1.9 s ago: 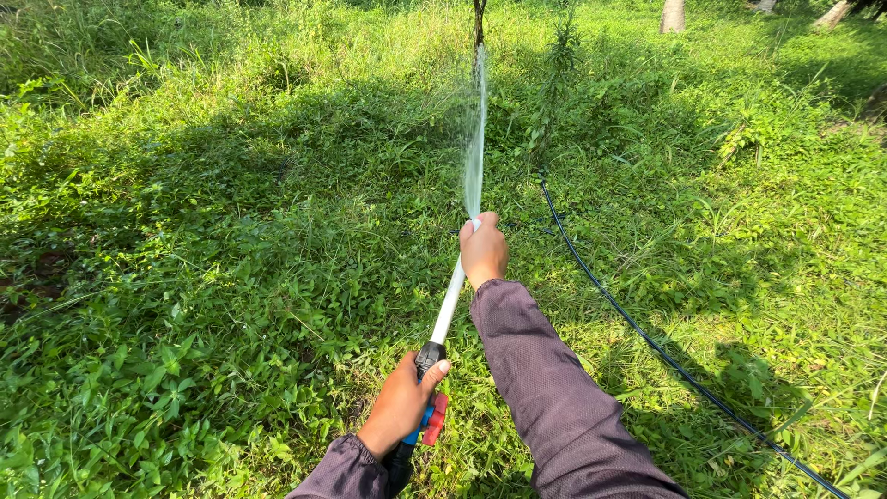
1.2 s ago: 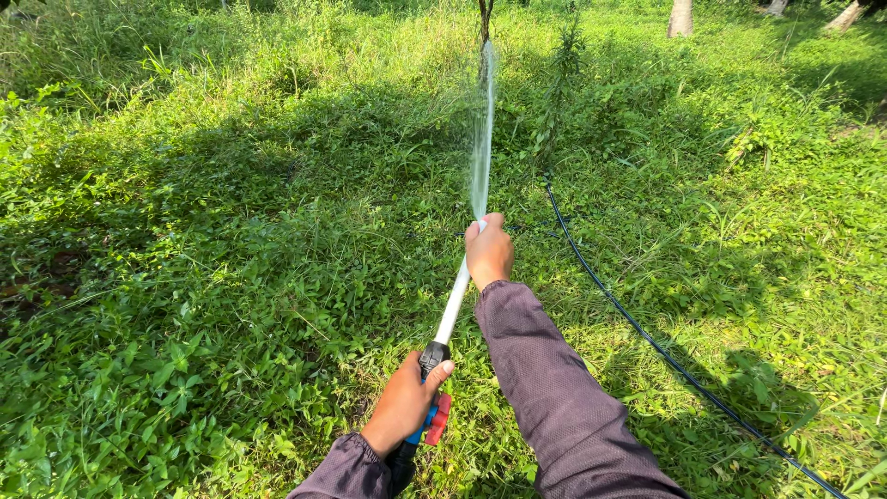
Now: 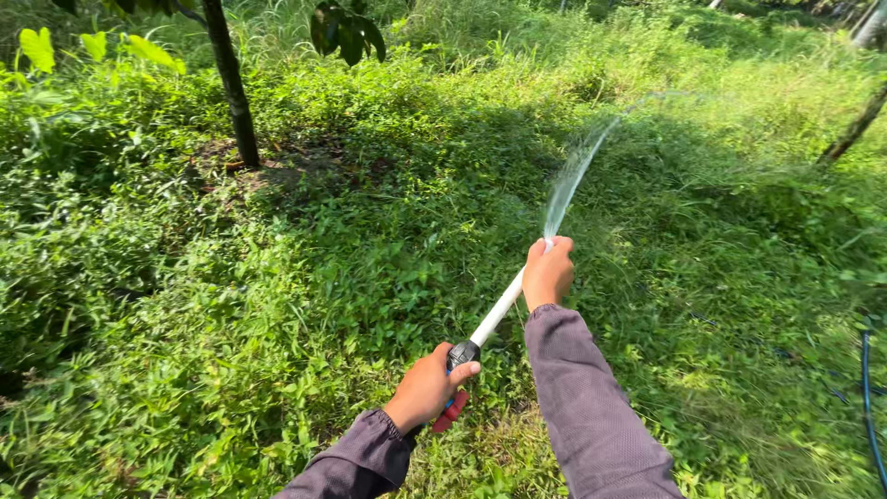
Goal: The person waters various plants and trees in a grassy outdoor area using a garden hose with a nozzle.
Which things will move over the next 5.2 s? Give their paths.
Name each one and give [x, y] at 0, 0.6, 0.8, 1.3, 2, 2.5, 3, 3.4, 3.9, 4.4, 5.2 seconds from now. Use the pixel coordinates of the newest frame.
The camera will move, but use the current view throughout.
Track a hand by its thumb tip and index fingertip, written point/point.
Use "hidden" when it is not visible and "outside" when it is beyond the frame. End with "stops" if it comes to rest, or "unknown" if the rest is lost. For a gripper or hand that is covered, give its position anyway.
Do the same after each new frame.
garden hose with white pipe nozzle and blue-red valve: [482, 333] [294, 294] [259, 286] [177, 285] outside outside outside outside hidden hidden hidden
left hand: [480, 364]/[465, 363] [278, 320]/[274, 325] [241, 309]/[239, 314] [160, 280]/[156, 300] outside outside outside outside unknown
right hand: [540, 241]/[554, 244] [340, 197]/[353, 197] [295, 197]/[307, 197] [203, 225]/[215, 225] outside outside outside unknown

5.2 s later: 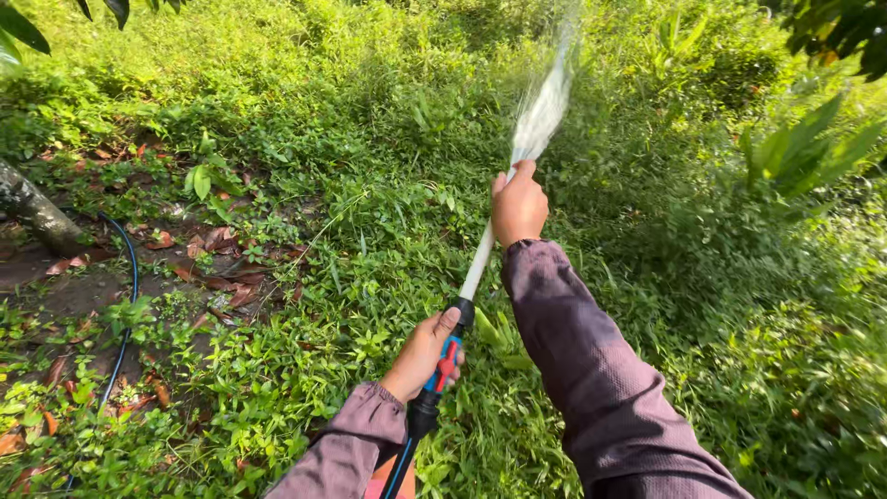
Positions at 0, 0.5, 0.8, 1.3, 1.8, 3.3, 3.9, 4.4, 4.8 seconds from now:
garden hose with white pipe nozzle and blue-red valve: [470, 287] [421, 174] [409, 113] [410, 76] [393, 53] outside outside outside outside
left hand: [454, 311]/[463, 324] [414, 180]/[418, 194] [401, 116]/[407, 130] [406, 71]/[409, 86] [390, 47]/[395, 61] outside outside outside outside
right hand: [502, 173]/[521, 165] [435, 97]/[446, 92] [423, 42]/[433, 41] [415, 27]/[422, 24] [391, 14]/[397, 13] outside outside outside outside

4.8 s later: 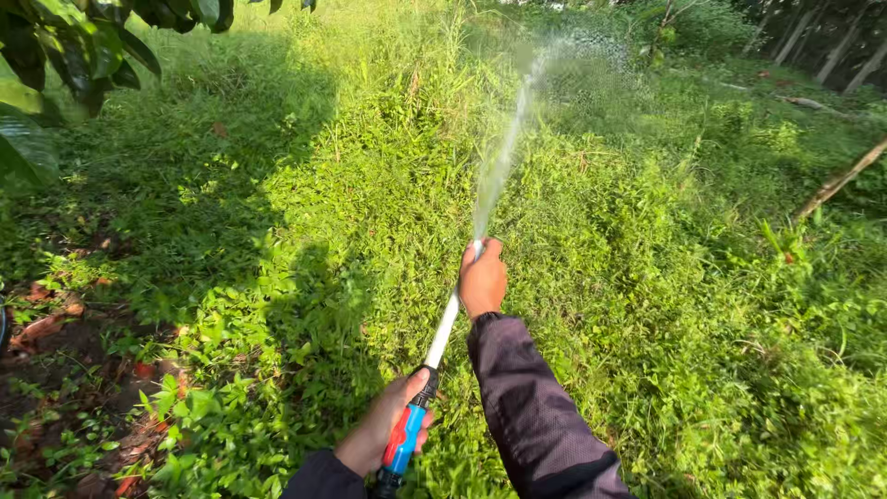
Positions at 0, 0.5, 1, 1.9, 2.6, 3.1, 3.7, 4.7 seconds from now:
garden hose with white pipe nozzle and blue-red valve: [435, 355] [450, 264] [429, 191] [392, 118] [323, 85] [268, 49] [203, 18] outside
left hand: [424, 372]/[426, 392] [447, 269]/[448, 287] [428, 189]/[430, 203] [396, 115]/[399, 128] [325, 86]/[329, 94] [272, 46]/[276, 55] [207, 17]/[211, 25] outside/[97, 8]
right hand: [472, 248]/[484, 246] [460, 188]/[470, 185] [435, 139]/[441, 139] [376, 85]/[379, 84] [302, 53]/[304, 52] [244, 16]/[246, 15] outside outside

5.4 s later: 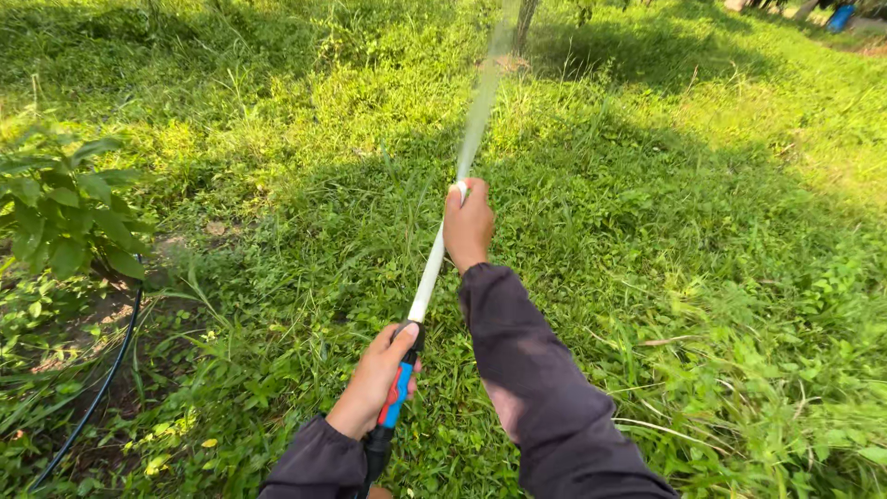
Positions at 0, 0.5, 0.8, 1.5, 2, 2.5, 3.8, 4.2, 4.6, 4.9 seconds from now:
garden hose with white pipe nozzle and blue-red valve: [419, 309] [447, 185] [481, 107] [462, 99] [415, 107] [428, 120] [464, 132] [444, 151] [463, 153] [495, 134]
left hand: [411, 329]/[417, 339] [445, 192]/[448, 204] [474, 113]/[476, 127] [463, 106]/[464, 117] [417, 112]/[419, 122] [429, 123]/[430, 134] [463, 136]/[462, 146] [444, 152]/[443, 164] [464, 150]/[463, 162] [497, 130]/[495, 142]
right hand: [455, 188]/[466, 184] [484, 103]/[491, 104] [521, 24]/[530, 26] [486, 17]/[492, 17] [423, 24]/[429, 24] [444, 47]/[449, 47] [494, 62]/[498, 64] [468, 88]/[473, 90] [485, 102]/[490, 103] [512, 92]/[515, 94]

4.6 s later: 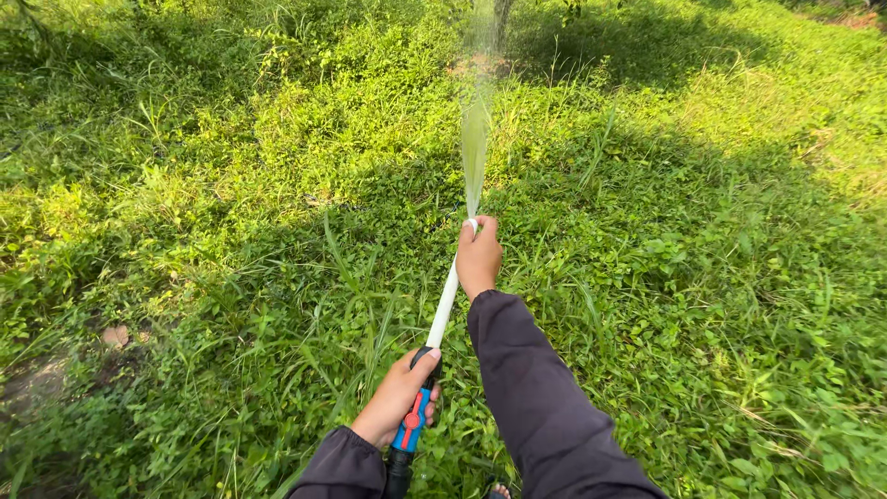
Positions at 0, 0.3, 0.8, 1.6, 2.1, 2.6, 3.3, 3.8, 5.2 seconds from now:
garden hose with white pipe nozzle and blue-red valve: [435, 335] [487, 262] [506, 174] [473, 107] [476, 88] [472, 69] [456, 61] [461, 63] [473, 69]
left hand: [437, 352]/[436, 367] [491, 266]/[489, 283] [512, 173]/[510, 188] [475, 104]/[473, 117] [480, 84]/[479, 94] [475, 65]/[474, 75] [456, 56]/[456, 66] [461, 59]/[461, 69] [475, 68]/[473, 77]
right hand: [468, 224]/[475, 223] [508, 181]/[512, 180] [522, 106]/[530, 104] [484, 59]/[490, 59] [488, 51]/[492, 52] [481, 36]/[483, 38] [467, 32]/[471, 33] [473, 35]/[476, 36] [485, 39]/[485, 40]

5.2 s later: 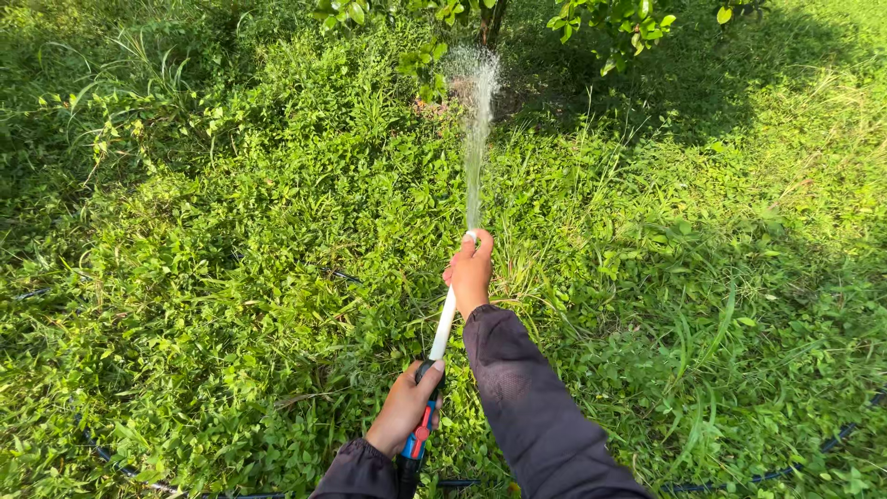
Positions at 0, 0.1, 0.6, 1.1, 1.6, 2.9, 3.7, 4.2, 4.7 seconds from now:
right hand: [468, 238]/[469, 233] [468, 240]/[470, 235] [468, 250]/[471, 244] [468, 243]/[470, 238] [483, 249]/[484, 243] [471, 244]/[477, 227] [455, 231]/[458, 218] [462, 239]/[465, 224] [469, 243]/[472, 228]

